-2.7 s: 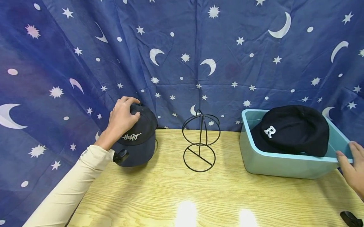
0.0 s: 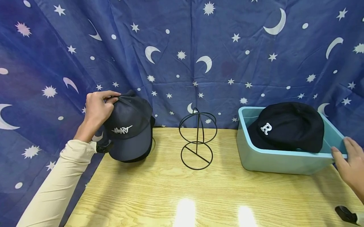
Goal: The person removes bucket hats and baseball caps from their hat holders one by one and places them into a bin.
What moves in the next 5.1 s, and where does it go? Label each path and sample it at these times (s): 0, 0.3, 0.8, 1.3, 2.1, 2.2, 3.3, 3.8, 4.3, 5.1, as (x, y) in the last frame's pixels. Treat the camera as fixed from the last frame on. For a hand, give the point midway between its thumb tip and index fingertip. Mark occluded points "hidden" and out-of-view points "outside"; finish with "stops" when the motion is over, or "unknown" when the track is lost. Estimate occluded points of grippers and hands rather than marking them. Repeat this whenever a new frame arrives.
navy baseball cap with HEART lettering: (129, 125) (128, 121) (130, 115) (142, 113) (172, 109) (178, 108) (230, 102) (248, 101) (261, 99) (275, 101)
left hand: (116, 95) (115, 90) (115, 82) (124, 75) (151, 65) (156, 63) (211, 51) (234, 53) (252, 53) (266, 60)

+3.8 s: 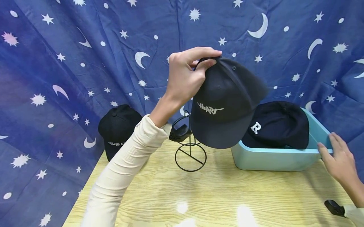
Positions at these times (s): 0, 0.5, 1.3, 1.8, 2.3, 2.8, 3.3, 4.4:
navy baseball cap with HEART lettering: (226, 101) (241, 99) (256, 100) (272, 104) (282, 109) (285, 113) stops
left hand: (217, 56) (234, 56) (249, 62) (270, 68) (286, 75) (279, 96) (273, 112) (273, 122)

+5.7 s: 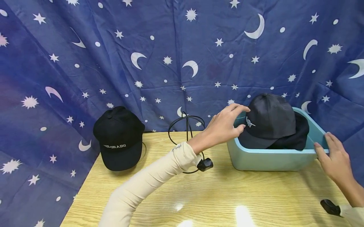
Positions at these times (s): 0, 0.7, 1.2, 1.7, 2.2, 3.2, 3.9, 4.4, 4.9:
left hand: (246, 118) (220, 109) (200, 110) (180, 110) (164, 110) (129, 116) (117, 118) (113, 112) (103, 110)

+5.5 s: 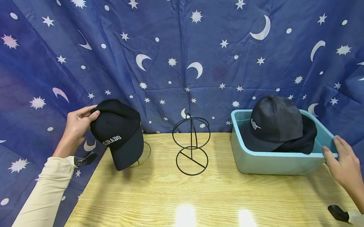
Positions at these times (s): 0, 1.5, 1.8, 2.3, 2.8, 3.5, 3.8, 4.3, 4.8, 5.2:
black baseball cap with COLORADO lettering: (118, 132) (102, 144) (96, 144) (100, 142) (123, 143) hidden hidden (222, 120) (237, 106) (255, 96)
left hand: (99, 108) (78, 122) (74, 119) (81, 113) (102, 109) (131, 100) (148, 92) (179, 80) (211, 70) (239, 61)

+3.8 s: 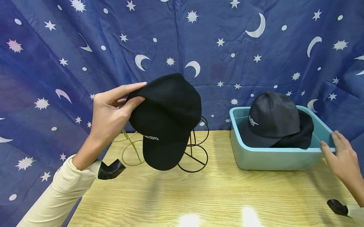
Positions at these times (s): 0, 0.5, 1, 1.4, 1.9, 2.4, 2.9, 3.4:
black baseball cap with COLORADO lettering: (166, 119) (191, 110) (217, 100) (241, 92) (261, 86) (276, 96) (284, 108) (284, 118)
left hand: (144, 91) (173, 78) (204, 68) (231, 58) (253, 53) (271, 68) (283, 80) (284, 91)

